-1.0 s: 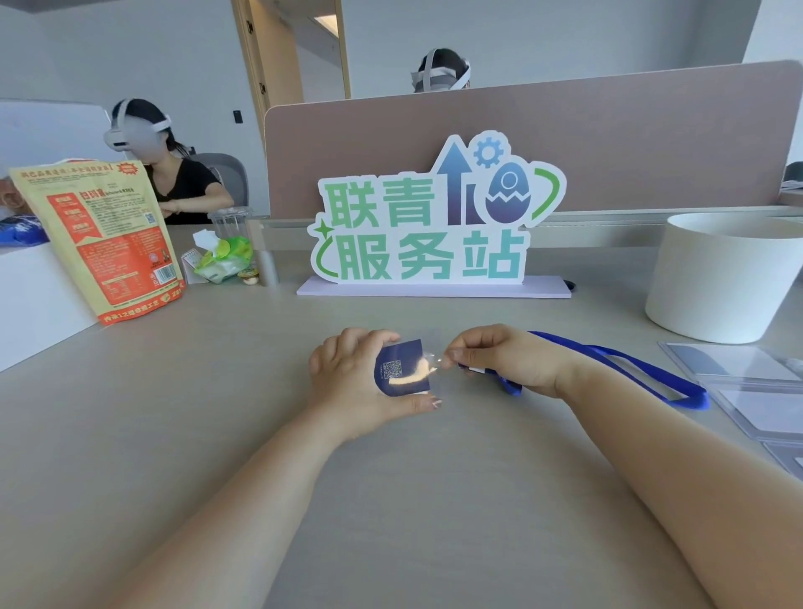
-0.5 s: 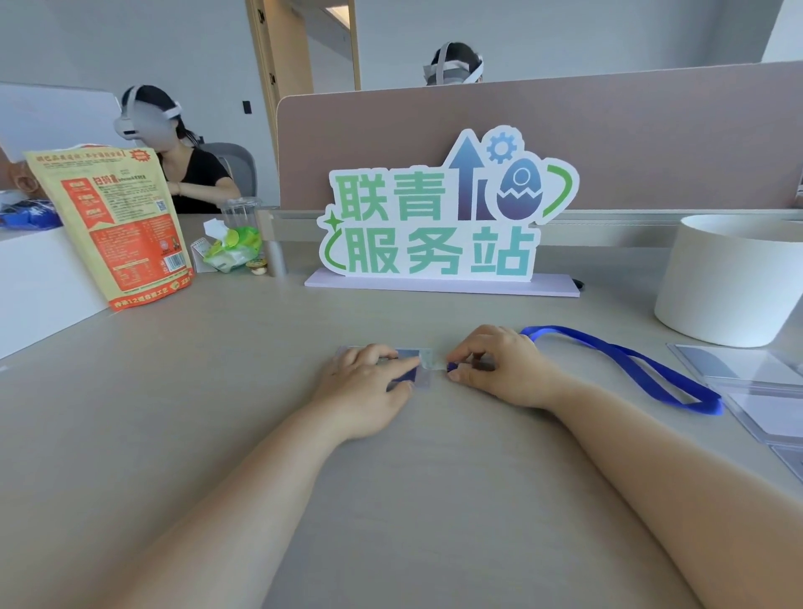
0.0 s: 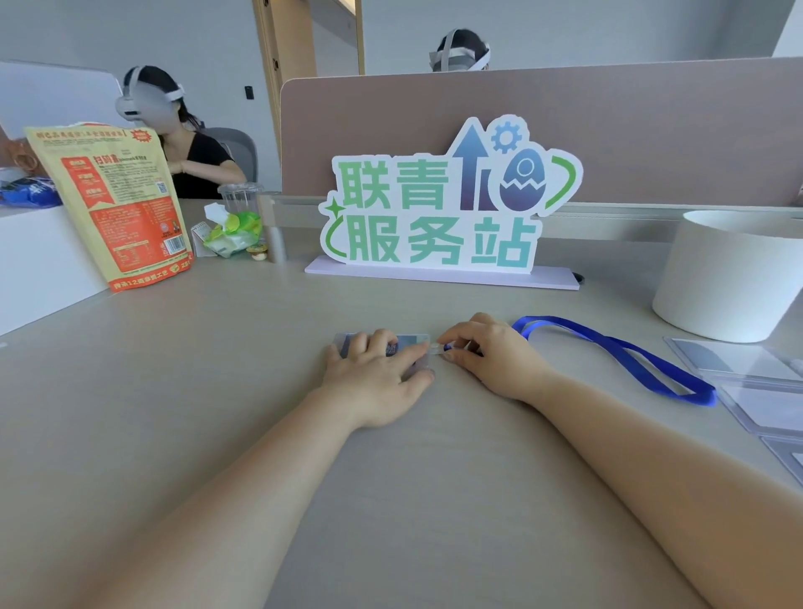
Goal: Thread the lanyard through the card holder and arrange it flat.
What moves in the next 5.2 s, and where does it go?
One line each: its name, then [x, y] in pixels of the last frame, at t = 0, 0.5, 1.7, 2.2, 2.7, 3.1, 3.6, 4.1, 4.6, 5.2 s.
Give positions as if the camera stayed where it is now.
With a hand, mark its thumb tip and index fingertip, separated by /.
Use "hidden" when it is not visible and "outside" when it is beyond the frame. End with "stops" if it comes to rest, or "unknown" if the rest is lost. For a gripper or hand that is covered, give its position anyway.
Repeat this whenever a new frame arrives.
clear card holder with navy card: [381, 347] [399, 345] [373, 341] [372, 342] [312, 382] [232, 482] [108, 577] [75, 576] stops
blue lanyard: [605, 343] [610, 342] [616, 342] [617, 342] [597, 372] [645, 537] outside [530, 587] outside [555, 579]
left hand: [428, 364]/[428, 339] [431, 370]/[429, 339] [436, 366]/[436, 341] [445, 365]/[435, 340] [414, 432]/[399, 390] [375, 590]/[387, 476] outside/[302, 566] outside/[298, 556] outside/[370, 562] outside/[373, 570]
right hand: [448, 351]/[439, 342] [456, 349]/[439, 336] [448, 352]/[436, 345] [450, 349]/[441, 340] [467, 392]/[450, 392] [523, 571]/[521, 481] outside outside outside outside

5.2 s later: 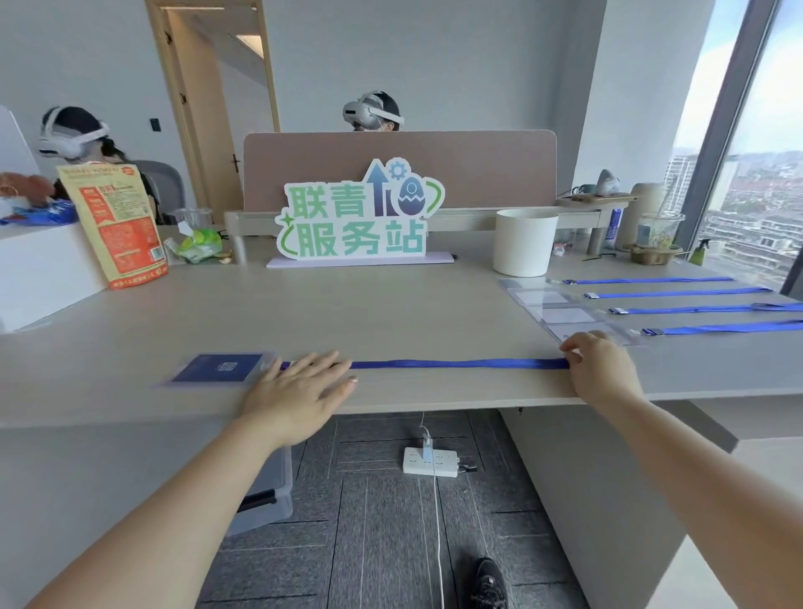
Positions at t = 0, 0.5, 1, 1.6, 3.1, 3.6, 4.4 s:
clear card holder with navy card: [220, 368] [220, 368] [220, 368] [220, 368] [638, 367] [678, 364] [676, 368]
blue lanyard: [433, 364] [456, 363] [430, 364] [423, 363] [802, 359] outside outside
left hand: [352, 378]/[352, 351] [352, 378]/[349, 353] [352, 378]/[349, 354] [321, 367]/[308, 333] [697, 399]/[654, 363] [746, 397]/[686, 359] [740, 400]/[682, 350]
right hand: [577, 354]/[565, 351] [382, 377]/[392, 349] [506, 379]/[522, 350] [465, 374]/[480, 336] outside outside outside

